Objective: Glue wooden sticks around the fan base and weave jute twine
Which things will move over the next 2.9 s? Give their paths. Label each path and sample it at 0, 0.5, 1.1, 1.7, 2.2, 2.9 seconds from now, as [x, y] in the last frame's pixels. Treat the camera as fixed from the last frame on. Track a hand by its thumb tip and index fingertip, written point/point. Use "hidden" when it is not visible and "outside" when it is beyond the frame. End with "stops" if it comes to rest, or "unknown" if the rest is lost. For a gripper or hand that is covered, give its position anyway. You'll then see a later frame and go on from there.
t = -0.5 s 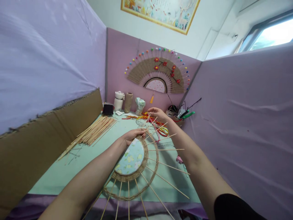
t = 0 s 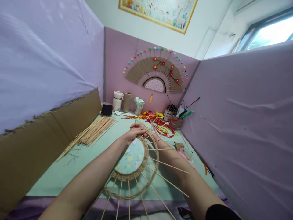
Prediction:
left hand: [146, 131]/[146, 133] [141, 125]/[145, 131] [143, 126]/[141, 128] [144, 128]/[141, 131] [144, 130]/[142, 132] [145, 130]/[143, 132]

